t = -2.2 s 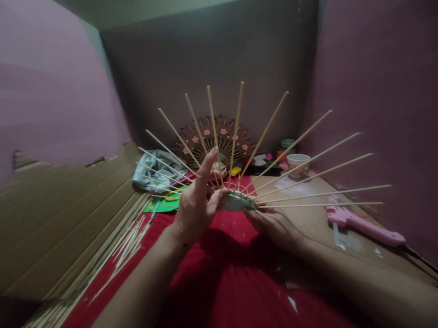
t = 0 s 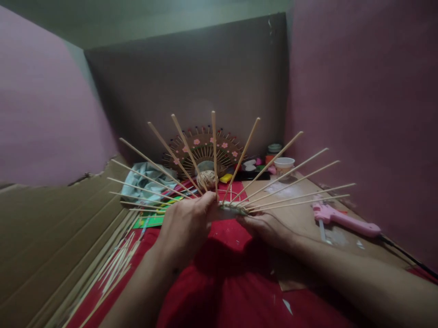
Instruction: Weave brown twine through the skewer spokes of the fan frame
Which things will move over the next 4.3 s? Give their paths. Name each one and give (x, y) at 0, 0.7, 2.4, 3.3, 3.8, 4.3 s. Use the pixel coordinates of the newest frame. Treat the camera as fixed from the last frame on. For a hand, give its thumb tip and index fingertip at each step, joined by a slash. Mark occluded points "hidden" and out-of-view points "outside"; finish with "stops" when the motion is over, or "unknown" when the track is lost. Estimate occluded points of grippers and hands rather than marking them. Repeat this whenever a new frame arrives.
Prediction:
semicircular fan frame with skewer spokes: (223, 209) (219, 220) (192, 228) (198, 246) (198, 245) (190, 240)
brown twine strand: (234, 194) (239, 197) (241, 189) (235, 198) (252, 199) (230, 215)
left hand: (209, 207)/(214, 206) (214, 211)/(212, 221) (186, 214)/(178, 230) (200, 226)/(190, 240) (200, 225)/(192, 237) (187, 222)/(181, 234)
right hand: (237, 218)/(246, 225) (263, 182)/(263, 187) (256, 176)/(246, 171) (257, 174)/(256, 179) (272, 165)/(271, 166) (242, 216)/(232, 212)

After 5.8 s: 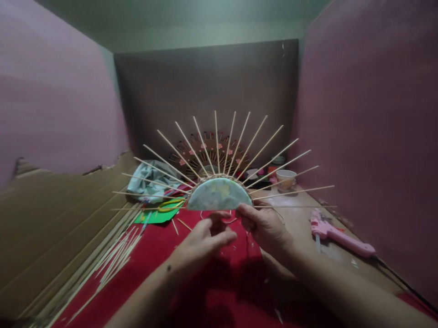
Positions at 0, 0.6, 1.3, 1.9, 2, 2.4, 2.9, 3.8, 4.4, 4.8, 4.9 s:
semicircular fan frame with skewer spokes: (220, 191) (213, 195) (199, 194) (190, 189) (189, 188) (181, 186) (176, 186) (199, 195) (201, 198) (194, 196) (189, 194)
brown twine strand: (264, 204) (271, 221) (238, 214) (249, 205) (250, 204) (248, 206) (245, 209) (251, 202) (255, 203) (229, 217) (227, 215)
left hand: (234, 231)/(236, 226) (220, 200)/(226, 197) (203, 199)/(204, 192) (196, 193)/(195, 186) (195, 193)/(194, 186) (190, 189)/(189, 182) (184, 188)/(182, 181) (202, 196)/(204, 190) (204, 196)/(206, 192) (197, 193)/(199, 190) (193, 191)/(195, 188)
right hand: (240, 206)/(243, 211) (232, 218)/(234, 231) (240, 206)/(240, 209) (274, 182)/(281, 190) (276, 183)/(284, 190) (271, 180)/(277, 186) (269, 183)/(269, 182) (233, 217)/(231, 217) (226, 217)/(231, 224) (230, 222)/(236, 226) (236, 221)/(239, 222)

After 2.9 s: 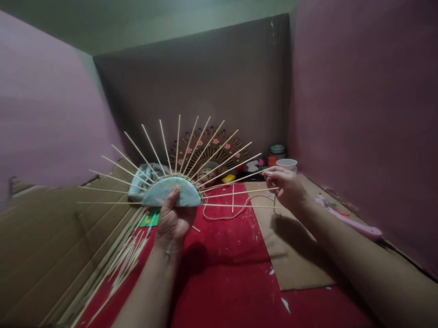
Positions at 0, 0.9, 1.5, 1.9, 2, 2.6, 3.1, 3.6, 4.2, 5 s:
semicircular fan frame with skewer spokes: (172, 189) (195, 196) (197, 198) (191, 197) (186, 195) (175, 192) (167, 191) (177, 190) (187, 192) (197, 197)
brown twine strand: (244, 204) (248, 198) (253, 198) (228, 215) (226, 213) (225, 220) (232, 217) (236, 215) (239, 205) (228, 216)
left hand: (180, 190)/(177, 184) (199, 197)/(200, 190) (200, 196)/(202, 192) (194, 194)/(195, 190) (189, 192)/(191, 188) (179, 189)/(179, 186) (175, 188)/(170, 186) (181, 186)/(183, 185) (189, 190)/(192, 189) (212, 198)/(215, 204)
right hand: (266, 175)/(267, 174) (230, 216)/(229, 215) (225, 215)/(230, 222) (229, 219)/(236, 223) (235, 219)/(238, 219) (244, 211)/(241, 214) (254, 201)/(252, 200) (260, 216)/(258, 219) (221, 236)/(216, 216) (229, 205)/(231, 213)

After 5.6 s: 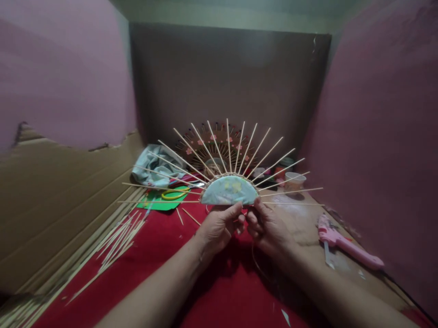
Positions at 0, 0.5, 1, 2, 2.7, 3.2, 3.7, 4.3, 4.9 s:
semicircular fan frame with skewer spokes: (230, 188) (235, 191) (230, 199) (228, 201) (223, 194) (213, 189) (210, 190) (205, 183) (206, 184)
brown twine strand: (253, 251) (245, 214) (239, 217) (263, 273) (258, 250) (268, 202) (261, 201) (255, 206) (271, 213)
left hand: (243, 204)/(247, 204) (257, 248)/(258, 241) (266, 269)/(269, 267) (265, 259)/(269, 257) (243, 201)/(245, 206) (229, 195)/(229, 199) (225, 198)/(227, 198) (215, 191)/(216, 191) (216, 190)/(215, 189)
right hand: (256, 197)/(253, 208) (262, 199)/(259, 220) (256, 204)/(257, 227) (254, 202)/(252, 219) (247, 214)/(245, 217) (245, 212)/(249, 221) (252, 202)/(256, 207) (277, 205)/(281, 210) (311, 187)/(317, 197)

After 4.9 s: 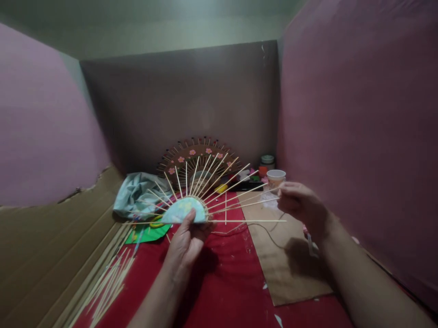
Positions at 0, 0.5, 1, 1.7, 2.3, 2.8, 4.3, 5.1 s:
semicircular fan frame with skewer spokes: (185, 209) (189, 208) (198, 212) (201, 214) (196, 211) (192, 210) (203, 213) (207, 217)
brown twine strand: (250, 223) (228, 212) (229, 218) (237, 220) (258, 221) (262, 221) (235, 225) (236, 215)
left hand: (197, 212)/(196, 211) (201, 213)/(201, 212) (211, 218)/(215, 218) (214, 220)/(214, 219) (209, 219)/(207, 216) (207, 217)/(206, 214) (215, 224)/(223, 222) (222, 232)/(228, 230)
right hand: (280, 190)/(287, 198) (248, 213)/(236, 195) (232, 221)/(230, 218) (240, 209)/(238, 210) (258, 199)/(265, 200) (284, 200)/(288, 202) (243, 220)/(237, 215) (234, 216)/(235, 216)

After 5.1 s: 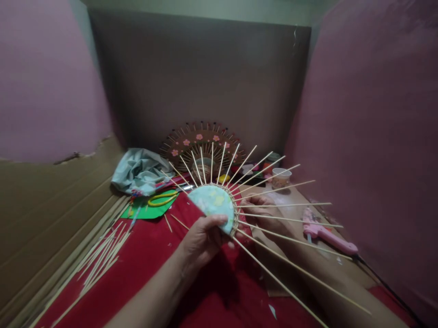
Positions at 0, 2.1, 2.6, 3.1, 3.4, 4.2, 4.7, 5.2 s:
brown twine strand: (244, 205) (253, 199) (243, 206) (242, 208) (242, 212) (239, 212) (252, 201) (263, 191)
left hand: (228, 220)/(234, 218) (218, 225)/(227, 218) (220, 223)/(229, 217) (227, 230)/(238, 223) (229, 235)/(238, 213) (228, 224)/(235, 211) (224, 218)/(230, 213) (219, 215)/(223, 207)
right hand: (242, 206)/(242, 206) (260, 188)/(262, 195) (249, 202)/(239, 188) (243, 207)/(241, 206) (247, 208)/(242, 207) (244, 204)/(240, 202) (258, 194)/(257, 195) (293, 176)/(291, 182)

